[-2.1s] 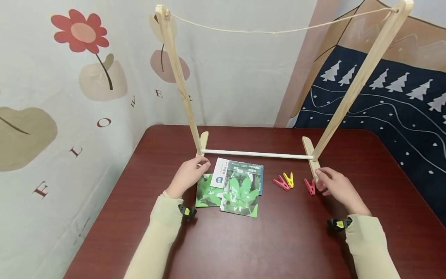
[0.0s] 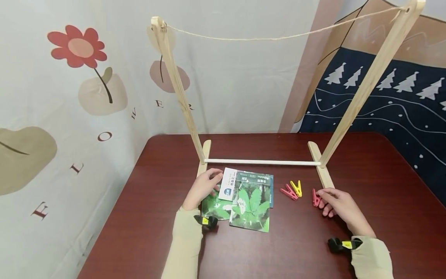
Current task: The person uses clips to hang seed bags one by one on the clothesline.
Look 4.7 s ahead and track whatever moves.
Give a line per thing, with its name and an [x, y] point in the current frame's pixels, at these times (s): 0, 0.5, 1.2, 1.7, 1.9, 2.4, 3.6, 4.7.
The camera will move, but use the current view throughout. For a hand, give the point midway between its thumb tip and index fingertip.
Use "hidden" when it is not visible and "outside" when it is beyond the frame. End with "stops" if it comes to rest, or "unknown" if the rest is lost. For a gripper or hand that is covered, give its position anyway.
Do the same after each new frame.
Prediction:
left hand: [216, 173] [228, 174] [222, 175] [229, 176] [230, 177] [230, 177] [231, 181] [233, 181]
right hand: [312, 193] [312, 196] [312, 196] [312, 197] [313, 196] [314, 197] [315, 198] [313, 203]

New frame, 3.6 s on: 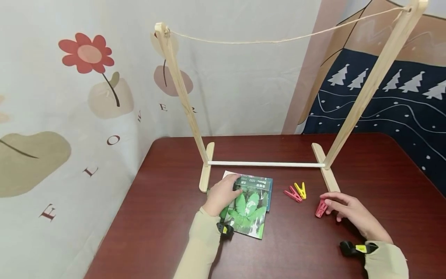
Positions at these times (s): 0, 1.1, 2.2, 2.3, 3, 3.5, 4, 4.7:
green leaf seed packet: [248, 206] [250, 207] [252, 208] [251, 207] [251, 204] [251, 204] [253, 202] [249, 195]
left hand: [235, 183] [237, 183] [232, 186] [231, 185] [227, 181] [228, 179] [230, 181] [226, 174]

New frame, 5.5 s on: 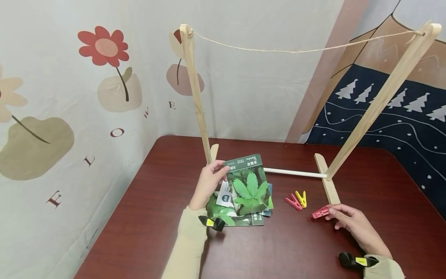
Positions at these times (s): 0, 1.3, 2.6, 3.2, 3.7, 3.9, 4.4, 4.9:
green leaf seed packet: [247, 184] [240, 171] [243, 181] [248, 187] [252, 189] [245, 178] [244, 193] [245, 180]
left hand: [223, 167] [214, 161] [223, 172] [226, 188] [229, 188] [223, 182] [227, 187] [228, 191]

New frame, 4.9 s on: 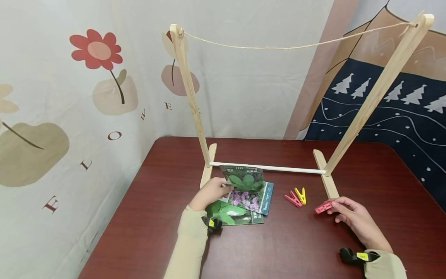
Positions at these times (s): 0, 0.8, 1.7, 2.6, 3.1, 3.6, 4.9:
green leaf seed packet: [243, 179] [244, 167] [245, 163] [242, 152] [238, 144] [235, 141] [231, 124]
red clothespin: [323, 207] [323, 208] [323, 208] [324, 208] [324, 206] [324, 206] [331, 199]
left hand: [227, 191] [224, 188] [223, 183] [222, 175] [220, 169] [216, 167] [212, 151]

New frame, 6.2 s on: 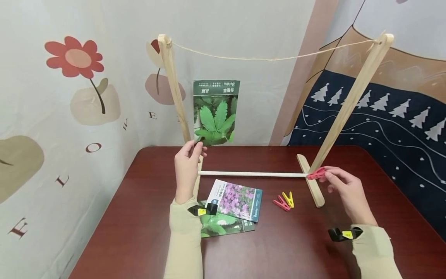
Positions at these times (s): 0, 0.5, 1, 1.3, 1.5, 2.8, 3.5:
red clothespin: [316, 174] [305, 161] [294, 144] [287, 138] [282, 132] [255, 82] [241, 65]
right hand: [319, 173] [307, 160] [297, 144] [289, 135] [283, 130] [255, 78] [240, 54]

